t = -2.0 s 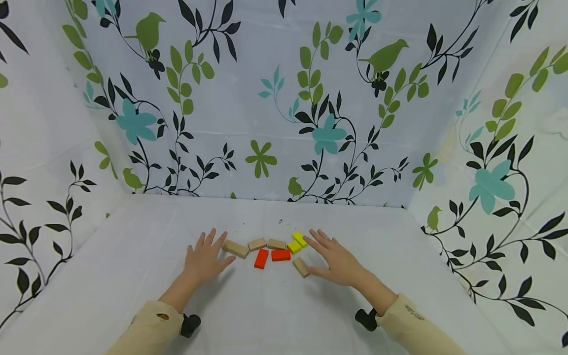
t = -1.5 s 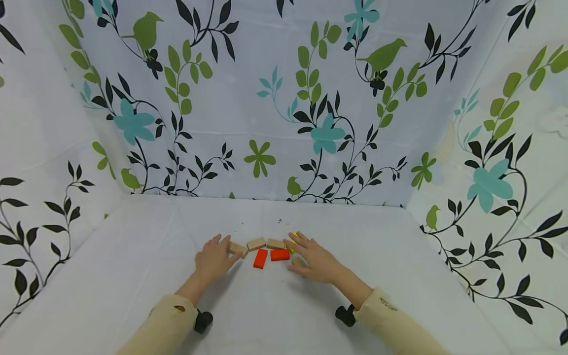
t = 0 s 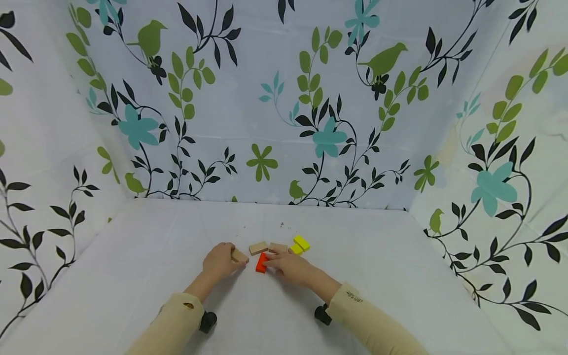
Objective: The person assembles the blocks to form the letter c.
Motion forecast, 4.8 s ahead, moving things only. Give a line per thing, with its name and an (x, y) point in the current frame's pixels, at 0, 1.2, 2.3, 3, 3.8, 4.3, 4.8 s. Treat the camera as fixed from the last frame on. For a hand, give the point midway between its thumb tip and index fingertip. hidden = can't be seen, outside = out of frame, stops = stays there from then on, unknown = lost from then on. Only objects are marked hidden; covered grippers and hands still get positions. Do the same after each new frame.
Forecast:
long natural wooden block: (237, 254) (244, 276) (247, 282) stops
natural wooden block: (258, 248) (258, 248) (258, 248) (258, 248) (258, 246) (264, 245) (278, 248)
small yellow block: (296, 249) (296, 249) (296, 249) (296, 249) (296, 249) (296, 249) (313, 251)
left hand: (235, 256) (243, 277) (243, 281) (243, 281) (246, 258) (252, 262) (251, 263)
right hand: (266, 268) (270, 273) (256, 272) (255, 270) (262, 250) (266, 251) (279, 258)

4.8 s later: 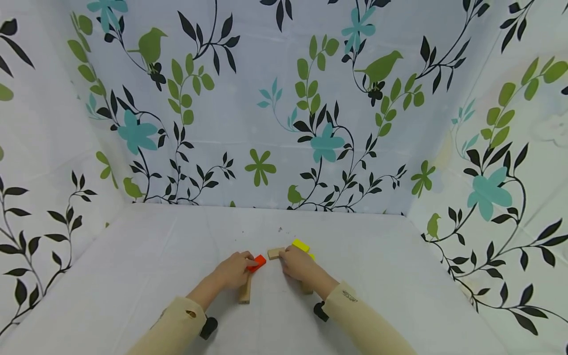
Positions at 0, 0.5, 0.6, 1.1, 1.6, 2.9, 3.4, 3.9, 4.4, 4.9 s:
red block: (292, 266) (292, 266) (292, 266) (292, 266) (292, 266) (292, 266) (292, 266) (300, 272) (293, 276) (284, 286)
left hand: (249, 268) (249, 268) (249, 268) (249, 268) (248, 268) (247, 266) (232, 274) (229, 291) (232, 298) (232, 299)
right hand: (278, 262) (279, 266) (277, 267) (272, 269) (270, 269) (276, 266) (298, 260) (300, 272) (293, 276) (284, 286)

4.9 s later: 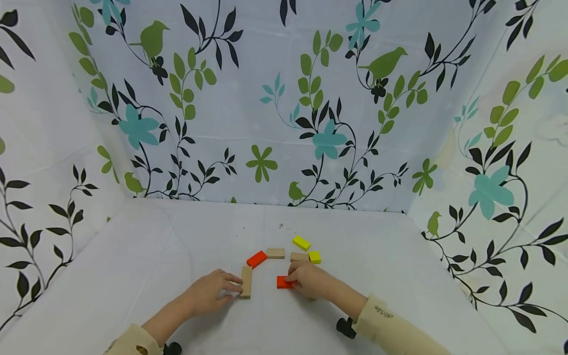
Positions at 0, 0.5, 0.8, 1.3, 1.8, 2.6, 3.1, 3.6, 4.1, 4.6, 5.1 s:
natural wooden block: (299, 257) (299, 257) (299, 257) (299, 257) (299, 257) (299, 257) (299, 257) (299, 257) (298, 257) (292, 267) (286, 282)
red block: (286, 282) (277, 294) (271, 302) (257, 312) (252, 311) stops
left hand: (233, 294) (233, 294) (233, 295) (232, 294) (232, 294) (233, 295) (229, 292) (237, 312) (239, 322) stops
right hand: (285, 282) (277, 296) (270, 304) (253, 317) (246, 316) (246, 314) (269, 281) (293, 263) (295, 266) (290, 273) (285, 290)

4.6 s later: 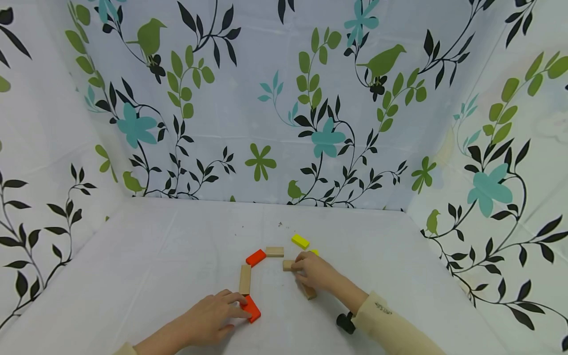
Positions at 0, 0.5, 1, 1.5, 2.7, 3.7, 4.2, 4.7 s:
natural wooden block: (291, 265) (285, 280) (279, 296) (276, 312) (273, 319) stops
left hand: (239, 322) (238, 321) (237, 321) (236, 322) (238, 324) (238, 271) (249, 253) (253, 256)
right hand: (289, 272) (284, 289) (278, 308) (274, 324) (272, 333) (282, 284) (291, 254) (297, 246)

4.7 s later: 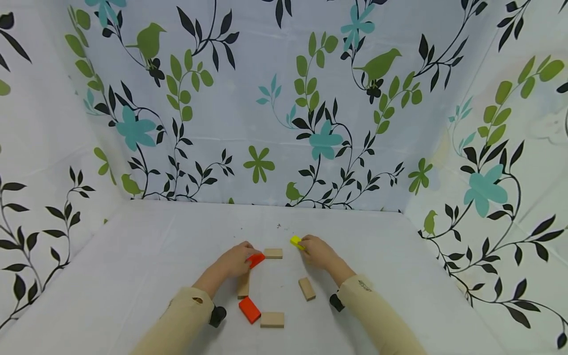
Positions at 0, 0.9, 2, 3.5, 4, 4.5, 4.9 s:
long yellow block: (297, 243) (293, 252) (291, 256) stops
left hand: (252, 258) (251, 261) (255, 260) (265, 262) (263, 258) (257, 289) (256, 326)
right hand: (295, 247) (292, 258) (288, 262) (289, 264) (295, 258) (308, 266) (305, 283)

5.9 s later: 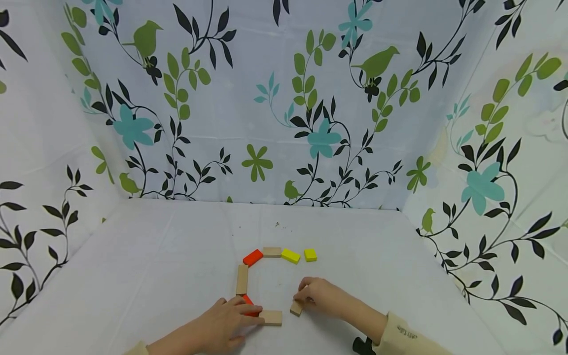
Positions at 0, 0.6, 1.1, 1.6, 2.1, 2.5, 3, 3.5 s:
small yellow block: (311, 254) (311, 254) (311, 254) (311, 254) (311, 254) (312, 257) (311, 277) (308, 295)
left hand: (251, 330) (250, 332) (250, 332) (250, 321) (262, 303) (281, 321) (282, 329) (281, 332)
right hand: (294, 301) (289, 310) (288, 311) (289, 304) (306, 263) (310, 259) (306, 277) (303, 295)

